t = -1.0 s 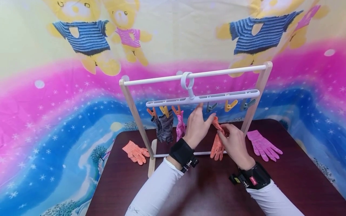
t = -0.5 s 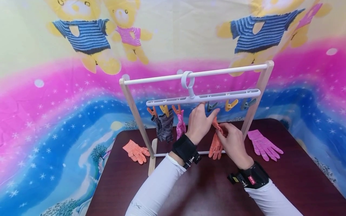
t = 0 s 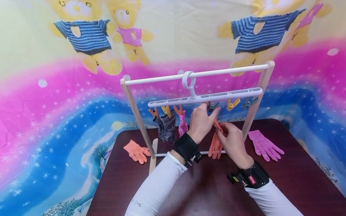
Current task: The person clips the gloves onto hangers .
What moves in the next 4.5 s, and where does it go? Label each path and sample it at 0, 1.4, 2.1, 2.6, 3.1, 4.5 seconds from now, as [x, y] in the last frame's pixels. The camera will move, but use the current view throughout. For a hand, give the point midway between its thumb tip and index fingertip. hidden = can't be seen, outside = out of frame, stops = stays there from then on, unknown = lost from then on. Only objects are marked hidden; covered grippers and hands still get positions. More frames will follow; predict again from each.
orange glove: [216, 142] [215, 139] [214, 138] stops

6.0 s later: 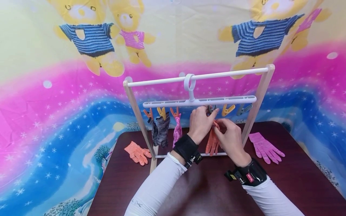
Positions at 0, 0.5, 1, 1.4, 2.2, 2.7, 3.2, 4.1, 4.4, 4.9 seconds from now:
orange glove: [213, 138] [214, 138] [214, 138] [214, 137] [215, 135] [212, 134] [209, 130] stops
left hand: [218, 111] [217, 113] [218, 112] [218, 109] [215, 113] [215, 120] [213, 123] [211, 131] [210, 135] [207, 142]
right hand: [216, 124] [217, 124] [217, 125] [217, 124] [217, 124] [218, 126] [218, 131] [218, 141] [218, 143] [219, 149]

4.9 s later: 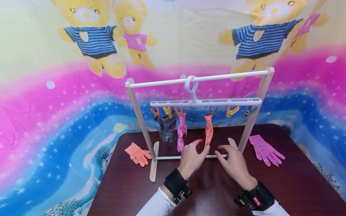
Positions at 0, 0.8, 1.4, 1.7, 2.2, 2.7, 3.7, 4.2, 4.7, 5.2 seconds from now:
left hand: [208, 143] [206, 156] [199, 163] [196, 162] [187, 162] [180, 162] [162, 160] [154, 158] [145, 156] [140, 155]
right hand: [219, 150] [217, 161] [215, 167] [212, 169] [207, 170] [201, 170] [191, 175] [186, 175] [181, 176] [178, 175]

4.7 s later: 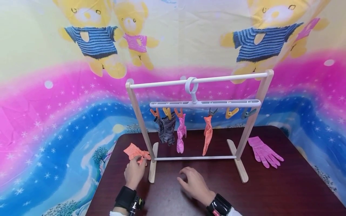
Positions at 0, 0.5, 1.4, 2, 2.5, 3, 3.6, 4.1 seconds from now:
orange glove: [136, 152] [136, 152] [138, 152] [136, 152] [137, 156] [137, 158] [135, 162] [134, 161]
left hand: [144, 157] [139, 156] [142, 150] [146, 162] [143, 166] [139, 165] [135, 167] [133, 163]
right hand: [180, 177] [177, 176] [173, 175] [173, 175] stops

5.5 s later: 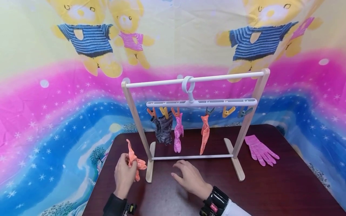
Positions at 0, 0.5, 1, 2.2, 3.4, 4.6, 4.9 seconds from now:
orange glove: [134, 160] [136, 160] [141, 161] [155, 162] [166, 165] [181, 167] [186, 166]
left hand: [134, 159] [136, 161] [142, 162] [159, 164] [169, 166] [183, 170] [189, 168]
right hand: [174, 172] [175, 172] [177, 172] [185, 172] [197, 171] [213, 154] [215, 150]

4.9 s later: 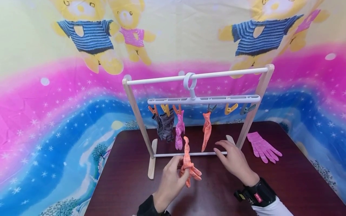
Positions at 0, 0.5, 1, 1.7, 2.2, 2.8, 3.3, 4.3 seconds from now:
orange glove: [188, 163] [194, 164] [201, 164] [209, 161] [214, 158] [214, 154] [215, 153] [219, 153]
left hand: [191, 165] [197, 166] [204, 167] [213, 162] [216, 159] [218, 155] [218, 155] [221, 156]
right hand: [217, 147] [219, 143] [220, 138] [222, 132] [226, 126] [228, 115] [230, 109] [231, 104]

